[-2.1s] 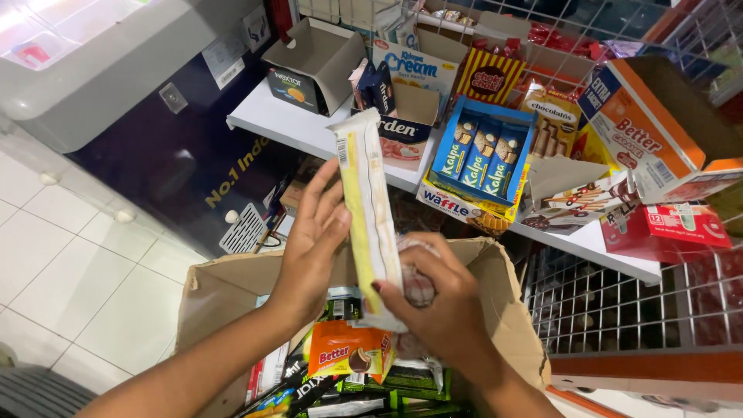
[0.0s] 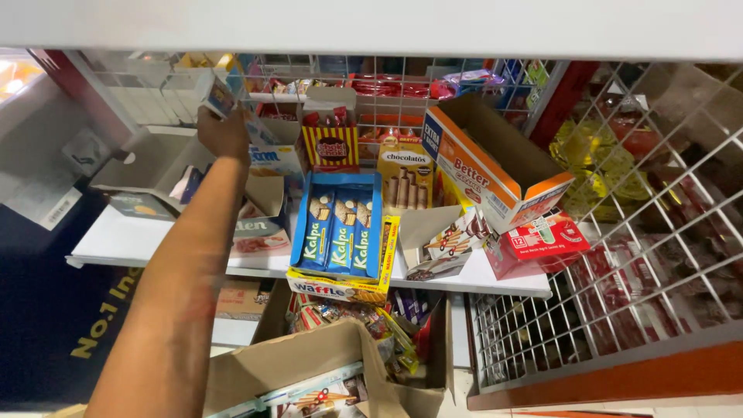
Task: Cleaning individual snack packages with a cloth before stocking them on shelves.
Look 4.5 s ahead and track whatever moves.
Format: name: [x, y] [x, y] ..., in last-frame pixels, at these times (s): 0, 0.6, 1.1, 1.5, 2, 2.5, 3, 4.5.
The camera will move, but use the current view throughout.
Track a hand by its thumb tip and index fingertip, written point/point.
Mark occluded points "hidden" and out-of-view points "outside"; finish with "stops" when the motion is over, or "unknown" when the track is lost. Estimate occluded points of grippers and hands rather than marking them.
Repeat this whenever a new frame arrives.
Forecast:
white and yellow snack packet: [216, 95] [215, 142] stops
red and white checked cloth: hidden hidden [268, 382] [277, 373] [290, 360] [275, 371] outside [509, 232]
orange Better biscuit packet: outside outside outside outside outside outside outside [223, 403]
left hand: [238, 104]/[223, 104] [215, 140]/[188, 108] outside outside outside outside outside/[209, 385] [171, 396]/[219, 384]

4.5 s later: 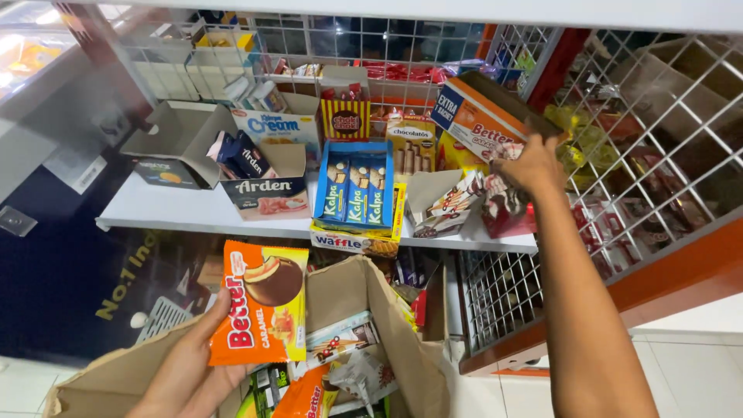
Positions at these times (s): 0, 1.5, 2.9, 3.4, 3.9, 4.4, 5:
red and white checked cloth: [504, 186] [308, 229] [266, 298] [239, 335] [312, 297] [298, 275] [295, 279]
orange Better biscuit packet: [262, 303] [235, 275] [245, 263] [230, 266] [251, 276] [259, 299] [221, 279]
orange Better display box: [493, 121] [372, 177] stops
left hand: [222, 290]/[256, 291] [204, 278]/[237, 258] [230, 299]/[246, 254] [215, 283]/[232, 249] [230, 284]/[215, 245] [245, 297]/[279, 273] [200, 281]/[227, 254]
right hand: [495, 166]/[531, 141] [306, 255]/[295, 201] [261, 320]/[263, 287] [248, 347]/[230, 323] [282, 289]/[286, 261] [285, 277]/[286, 257] [283, 286]/[286, 259]

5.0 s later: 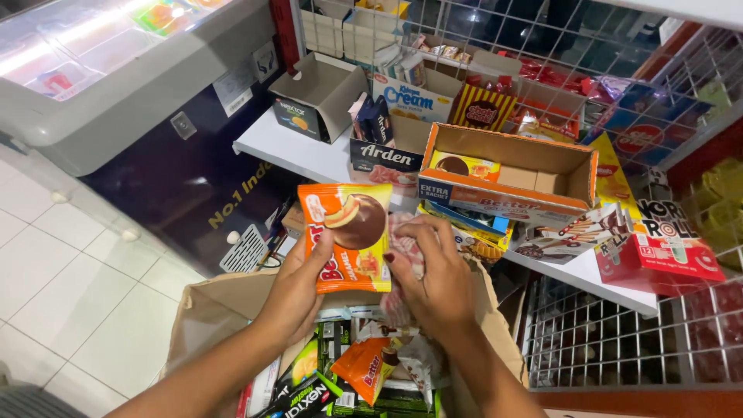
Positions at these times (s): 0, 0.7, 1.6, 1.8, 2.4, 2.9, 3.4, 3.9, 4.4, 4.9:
red and white checked cloth: [403, 258] [447, 266] [470, 259] [469, 259] [478, 255] [478, 258] [478, 257] [475, 245] [349, 306] [447, 198]
orange Better biscuit packet: [347, 237] [369, 219] [466, 163] [487, 163] [547, 188] [513, 197] [521, 205] [527, 192] stops
orange Better biscuit packet: [366, 367] [366, 367] [366, 367] [366, 367] [366, 367] [366, 367] [366, 367] [366, 367] [370, 379] [365, 329]
left hand: [325, 233]/[346, 215] [344, 210]/[326, 186] [451, 156]/[445, 133] [469, 160]/[467, 133] [525, 188]/[534, 162] [490, 196]/[488, 197] [495, 197]/[495, 202] [426, 244]/[428, 234] [382, 389]/[356, 364] [339, 354]/[324, 324]
right hand: [389, 260]/[399, 236] [430, 241]/[463, 203] [480, 221]/[511, 204] [481, 219]/[511, 204] [487, 217]/[517, 202] [488, 221]/[518, 203] [491, 221]/[521, 205] [469, 215]/[498, 191] [327, 263]/[346, 221] [436, 183]/[483, 156]

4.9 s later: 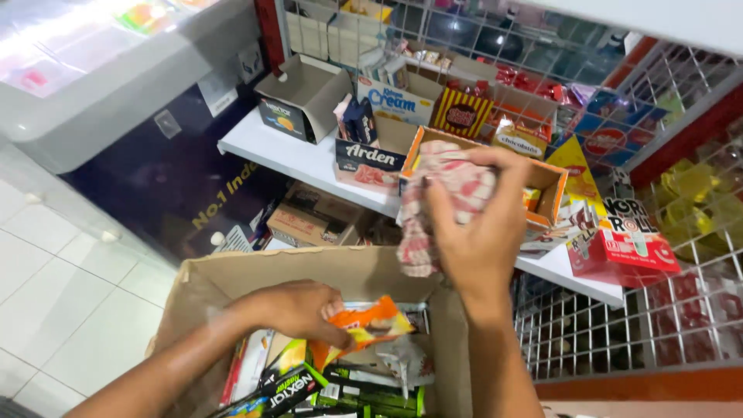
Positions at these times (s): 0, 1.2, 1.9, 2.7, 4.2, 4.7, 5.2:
red and white checked cloth: [441, 197] [388, 236] [358, 252] [373, 269] [391, 242] [376, 252] [385, 261]
orange Better biscuit packet: [362, 327] [360, 202] [377, 223] [356, 210] [350, 268] [321, 229] [345, 215]
left hand: [338, 351]/[322, 324] [329, 201]/[369, 193] [331, 222]/[373, 231] [345, 251]/[349, 210] [334, 234]/[367, 242] [282, 211]/[335, 203] [295, 212]/[303, 183]
right hand: [431, 185]/[472, 160] [373, 248]/[378, 222] [359, 257]/[358, 234] [363, 246]/[378, 223] [369, 246]/[377, 228] [363, 242]/[369, 224] [359, 258]/[367, 239]

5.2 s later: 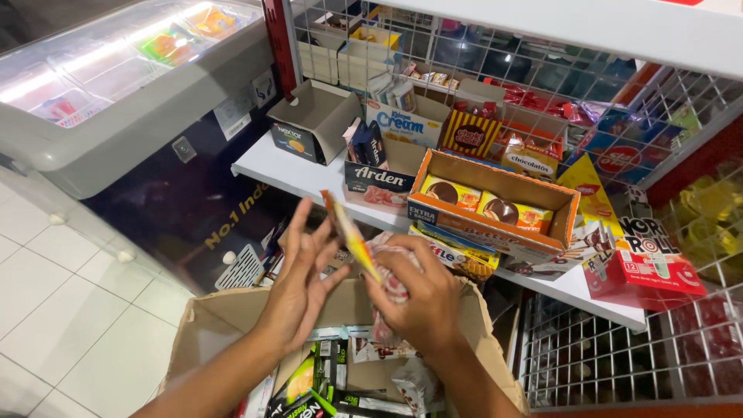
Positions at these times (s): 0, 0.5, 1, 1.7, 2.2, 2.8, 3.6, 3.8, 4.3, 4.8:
red and white checked cloth: [392, 284] [406, 262] [398, 275] [399, 279] [391, 289] [415, 298] [415, 276] [419, 297] [358, 312] hidden
orange Better biscuit packet: [352, 238] [360, 283] [334, 256] [360, 279] [320, 244] [349, 281] [360, 269] [350, 260] [348, 272] [490, 205]
left hand: [301, 234]/[311, 202] [337, 258]/[369, 260] [303, 247]/[338, 241] [339, 258]/[373, 262] [275, 229]/[325, 213] [319, 257]/[358, 237] [325, 252]/[359, 232] [304, 238]/[342, 224] [341, 271]/[354, 237] [462, 210]/[491, 188]
right hand: [366, 282]/[374, 261] [385, 262]/[396, 245] [380, 267]/[393, 245] [380, 267]/[389, 252] [375, 279]/[383, 261] [406, 263]/[409, 253] [400, 263]/[413, 243] [403, 265]/[412, 246] [341, 324]/[351, 298] [357, 344]/[358, 325]

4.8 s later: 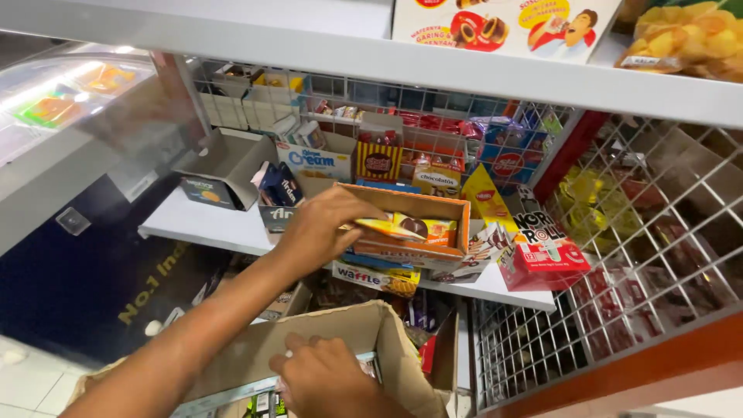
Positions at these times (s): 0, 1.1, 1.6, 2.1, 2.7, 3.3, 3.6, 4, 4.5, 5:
red and white checked cloth: hidden hidden hidden hidden hidden [318, 374] [309, 337] [199, 367] [241, 369] [285, 298]
orange Better biscuit packet: [383, 229] [435, 238] stops
black and green Nextar packet: outside outside outside outside outside [214, 359] [219, 350] [202, 309] [187, 319] [205, 287]
left hand: [361, 237]/[379, 214] [410, 235]/[407, 230] [442, 263]/[408, 257] [352, 308]/[351, 287] outside [219, 319]/[260, 313] [202, 285]/[265, 297] [184, 278]/[245, 272] [175, 268]/[205, 264] [203, 278]/[197, 246]
right hand: [284, 392]/[283, 372] [299, 384]/[303, 378] [301, 385]/[305, 376] [331, 368]/[337, 365] [339, 369]/[336, 368] [296, 358]/[297, 336] [297, 310]/[298, 292] [191, 372]/[187, 346] [213, 376]/[230, 332] [262, 313]/[273, 290]

